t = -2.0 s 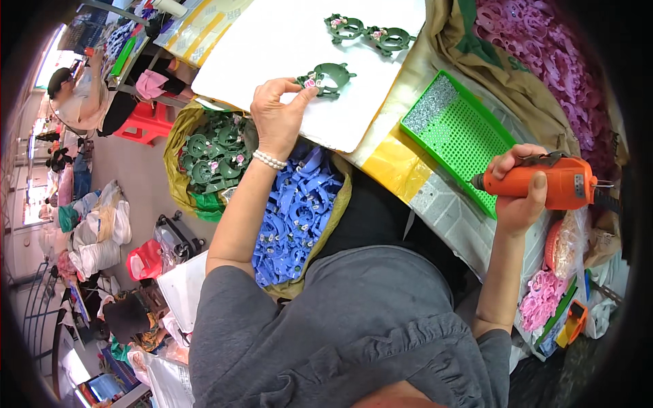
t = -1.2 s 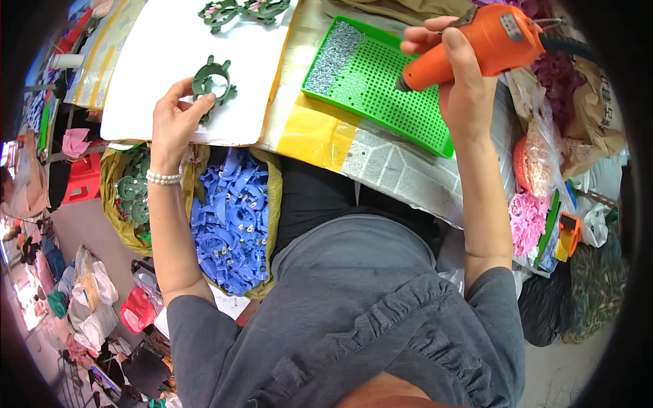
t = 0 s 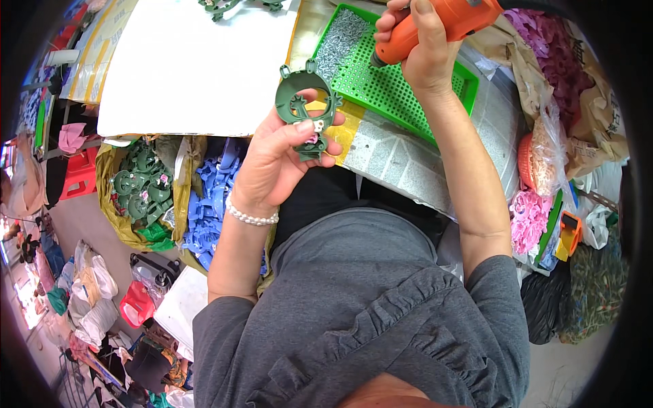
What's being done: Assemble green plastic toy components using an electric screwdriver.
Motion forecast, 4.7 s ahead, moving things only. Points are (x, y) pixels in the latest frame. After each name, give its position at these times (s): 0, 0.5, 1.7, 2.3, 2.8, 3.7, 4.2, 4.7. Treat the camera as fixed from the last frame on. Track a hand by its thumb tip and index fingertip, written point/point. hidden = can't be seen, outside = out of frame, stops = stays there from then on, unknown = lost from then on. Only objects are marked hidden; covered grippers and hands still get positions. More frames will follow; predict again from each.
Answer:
orange electric screwdriver: (438, 22) (456, 24) (477, 118) (483, 130) (463, 58) (449, 41) (461, 42) (478, 134)
green plastic toy frame: (307, 108) (317, 109) (339, 108) (346, 110) (312, 111) (329, 114) (332, 114) (345, 110)
left hand: (308, 118)/(316, 94) (337, 133)/(325, 100) (359, 129)/(343, 99) (366, 131)/(346, 102) (328, 116)/(321, 96) (343, 124)/(334, 107) (345, 134)/(335, 104) (358, 130)/(346, 103)
right hand: outside/(400, 3) outside (527, 138)/(417, 57) (535, 167)/(431, 74) (454, 39)/(424, 26) (437, 19)/(417, 14) (481, 35)/(439, 17) (565, 201)/(453, 63)

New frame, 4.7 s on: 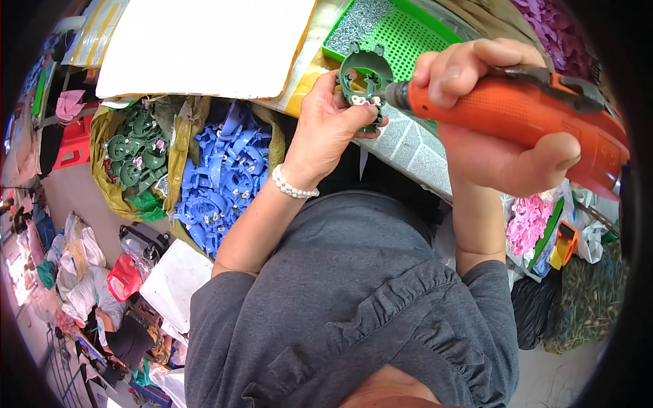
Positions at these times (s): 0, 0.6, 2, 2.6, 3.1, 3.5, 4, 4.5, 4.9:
orange electric screwdriver: (515, 117) (504, 121) (526, 112) (535, 104) (494, 35) (477, 33) (480, 36) (496, 46) (533, 112)
green plastic toy frame: hidden hidden outside outside (212, 35) (303, 93) (330, 90) (344, 88) (349, 87)
left hand: (376, 106)/(365, 78) (389, 109)/(376, 81) (161, 69)/(140, 65) outside (210, 34)/(218, 27) (285, 89)/(306, 73) (336, 110)/(336, 81) (353, 124)/(347, 86) (364, 117)/(349, 81)
right hand: (586, 198)/(501, 44) (553, 169)/(460, 57) (546, 130)/(484, 63) (540, 104)/(496, 58) (477, 17)/(444, 3) (459, 14)/(432, 5) (465, 21)/(443, 5) (493, 23)/(464, 9) (586, 164)/(514, 44)

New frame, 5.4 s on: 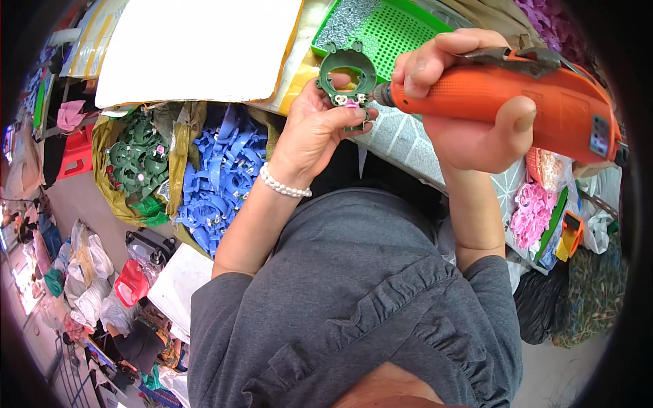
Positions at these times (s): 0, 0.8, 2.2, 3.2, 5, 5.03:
orange electric screwdriver: (505, 102) (493, 125) (460, 22) (502, 116) (520, 101) (520, 102)
green plastic toy frame: (347, 84) (355, 94) (334, 85) (363, 87) hidden hidden
left hand: (363, 112)/(348, 81) (367, 122)/(357, 96) (350, 107)/(338, 80) (374, 111)/(361, 90) (151, 110)/(112, 118) (155, 95)/(118, 99)
right hand: (555, 141)/(457, 35) (491, 142)/(417, 69) (473, 30)/(444, 6) (569, 178)/(468, 43) (538, 114)/(472, 52) (537, 112)/(472, 51)

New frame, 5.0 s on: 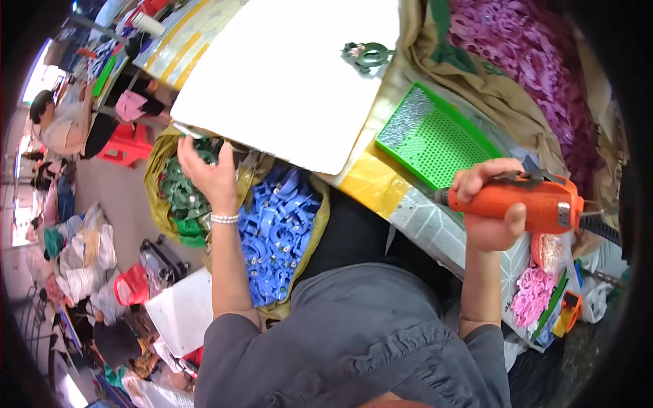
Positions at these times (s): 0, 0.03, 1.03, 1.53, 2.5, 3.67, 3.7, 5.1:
orange electric screwdriver: (516, 201) (516, 202) (508, 161) (495, 157) (491, 155) (500, 214) (501, 215) hidden
green plastic toy frame: (367, 56) (367, 56) (377, 116) (408, 163) (413, 166) (411, 183) (410, 184) (396, 177)
left hand: (227, 145)/(189, 136) (235, 134)/(202, 122) (360, 112)/(363, 109) (383, 174)/(390, 172) (395, 191)/(397, 170) (412, 205)/(402, 180) (412, 205)/(402, 180) (400, 201)/(390, 174)
right hand: (527, 210)/(490, 165) (527, 208)/(490, 164) (493, 158)/(469, 132) (482, 153)/(457, 128) (481, 143)/(461, 127) (547, 229)/(482, 157) (547, 224)/(483, 155) unknown

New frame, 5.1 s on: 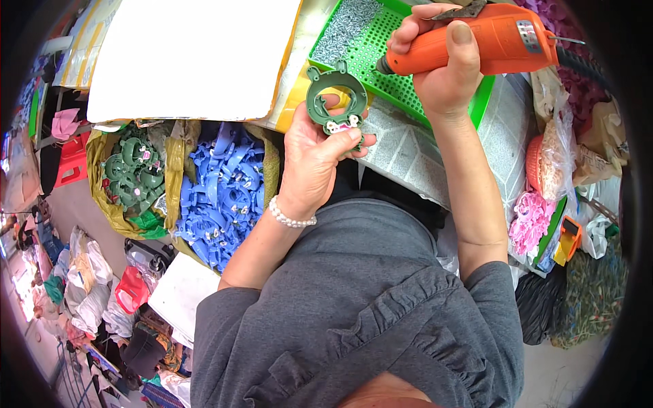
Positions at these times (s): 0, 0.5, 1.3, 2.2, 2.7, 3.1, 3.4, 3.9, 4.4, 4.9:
orange electric screwdriver: hidden (473, 43) (486, 161) (484, 183) (465, 211) (508, 189) (519, 178) (517, 159) (521, 152) (532, 147)
green plastic toy frame: (338, 105) (342, 104) (359, 105) (367, 112) (360, 113) (358, 111) (344, 111) (329, 115) (357, 128) (415, 140)
left hand: (357, 131)/(338, 99) (357, 129)/(345, 97) (370, 132)/(355, 107) (378, 140)/(369, 117) (381, 136)/(359, 123) (373, 140)/(359, 112) (357, 146)/(348, 108) (317, 145)/(351, 106) (348, 178)/(368, 75) (384, 101)/(458, 106)

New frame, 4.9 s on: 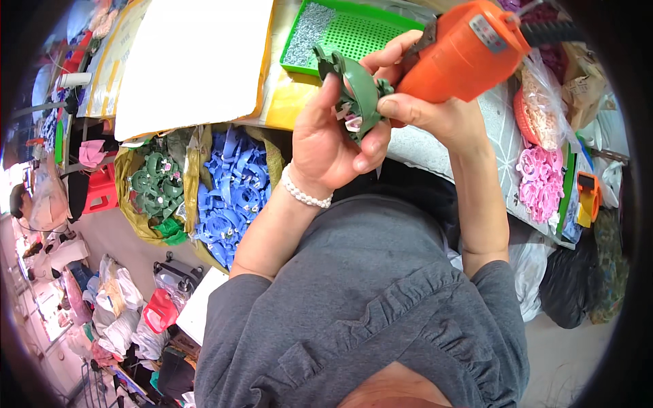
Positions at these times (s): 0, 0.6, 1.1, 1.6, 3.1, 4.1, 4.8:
orange electric screwdriver: (457, 59) outside outside outside outside (413, 1) (425, 4)
green plastic toy frame: (352, 92) (364, 18) (332, 16) (334, 23) (331, 18) (332, 20) (314, 40)
left hand: (317, 70)/(387, 59) (354, 1)/outside (294, 3)/(351, 6) (293, 7)/(360, 17) (306, 7)/(346, 10) (303, 10)/(341, 16) (303, 32)/(321, 18)
right hand: (381, 100)/(380, 61) (414, 24)/outside (372, 27)/outside (375, 38)/outside (368, 40)/outside (370, 39)/(364, 0) (380, 20)/outside

